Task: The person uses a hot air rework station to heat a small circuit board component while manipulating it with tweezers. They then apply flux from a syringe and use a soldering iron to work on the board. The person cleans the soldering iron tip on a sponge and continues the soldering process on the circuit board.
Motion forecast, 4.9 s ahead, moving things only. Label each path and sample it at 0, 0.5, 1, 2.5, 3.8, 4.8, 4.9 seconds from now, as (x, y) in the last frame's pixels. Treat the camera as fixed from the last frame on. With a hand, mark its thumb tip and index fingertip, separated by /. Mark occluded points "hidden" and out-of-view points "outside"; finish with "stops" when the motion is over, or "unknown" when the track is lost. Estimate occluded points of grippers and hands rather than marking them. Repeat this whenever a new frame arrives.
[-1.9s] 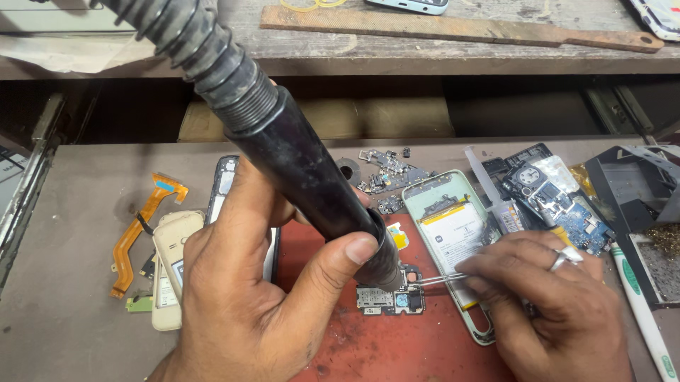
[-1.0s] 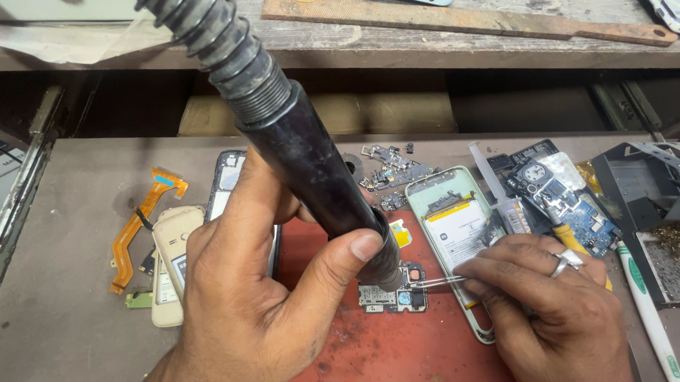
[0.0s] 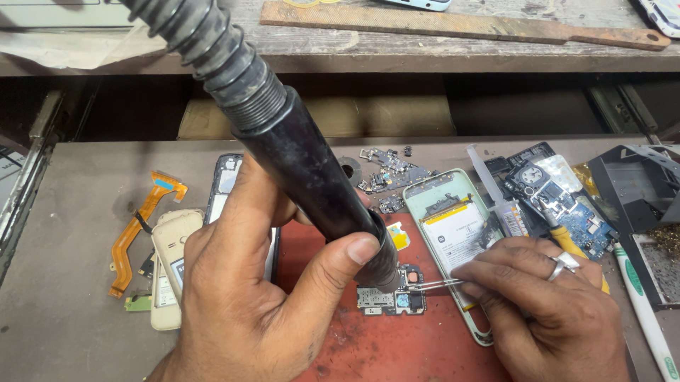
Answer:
metal tweezers: (449, 282) (449, 284) (450, 283) (451, 283) (515, 276) (511, 280) (513, 283)
left hand: (361, 236)/(290, 111) (359, 237)/(288, 109) (358, 236)/(285, 107) (358, 235)/(285, 105) (360, 235)/(304, 115) (362, 231)/(314, 120) (361, 233)/(300, 108)
right hand: (480, 291)/(464, 270) (477, 292)/(465, 272) (476, 290)/(464, 270) (477, 291)/(465, 274) (545, 289)/(539, 262) (531, 299)/(532, 277) (534, 299)/(537, 277)

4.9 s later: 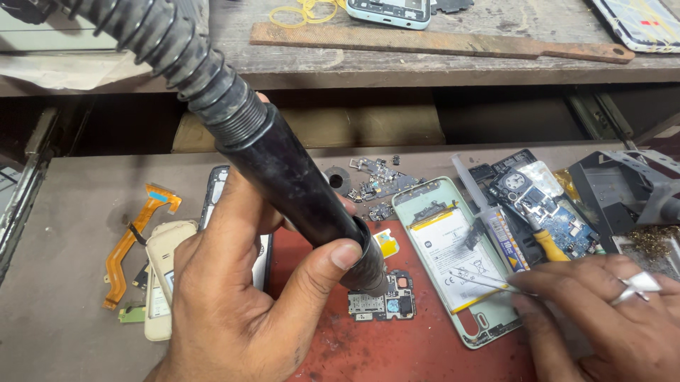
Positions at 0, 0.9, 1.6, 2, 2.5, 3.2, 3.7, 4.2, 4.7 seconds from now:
black hot air gun: (292, 190) (289, 190) (266, 180) (222, 175) (222, 171) (230, 174) (233, 176) stops
metal tweezers: (499, 285) hidden (507, 267) (505, 302) (508, 305) (495, 312) (493, 311) stops
left hand: (344, 241)/(285, 125) (339, 242)/(270, 114) (326, 229)/(233, 99) (296, 216)/(168, 84) (291, 219)/(209, 106) (296, 218)/(242, 127) (298, 220)/(241, 125) (300, 221)/(233, 120) (299, 226)/(229, 116)
right hand: (520, 301)/(522, 280) (527, 310)/(487, 269) (520, 284)/(506, 230) (498, 300)/(503, 278) (506, 313)/(517, 298) (503, 325)/(513, 308) stops

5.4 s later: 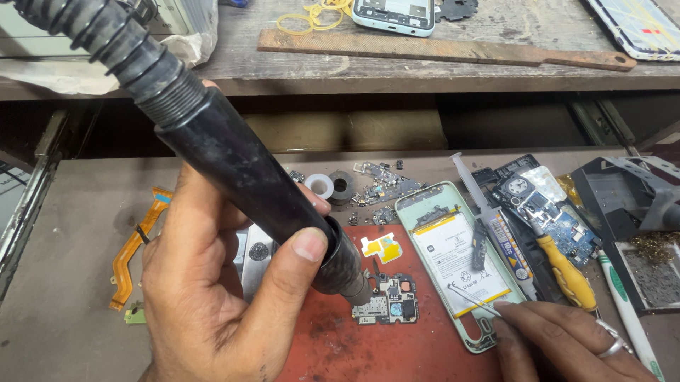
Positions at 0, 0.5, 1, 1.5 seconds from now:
metal tweezers: (492, 311) (439, 296) stops
right hand: (503, 327)/(513, 306) (466, 306)/(460, 286) (459, 308)/(452, 289) (459, 310)/(451, 293)

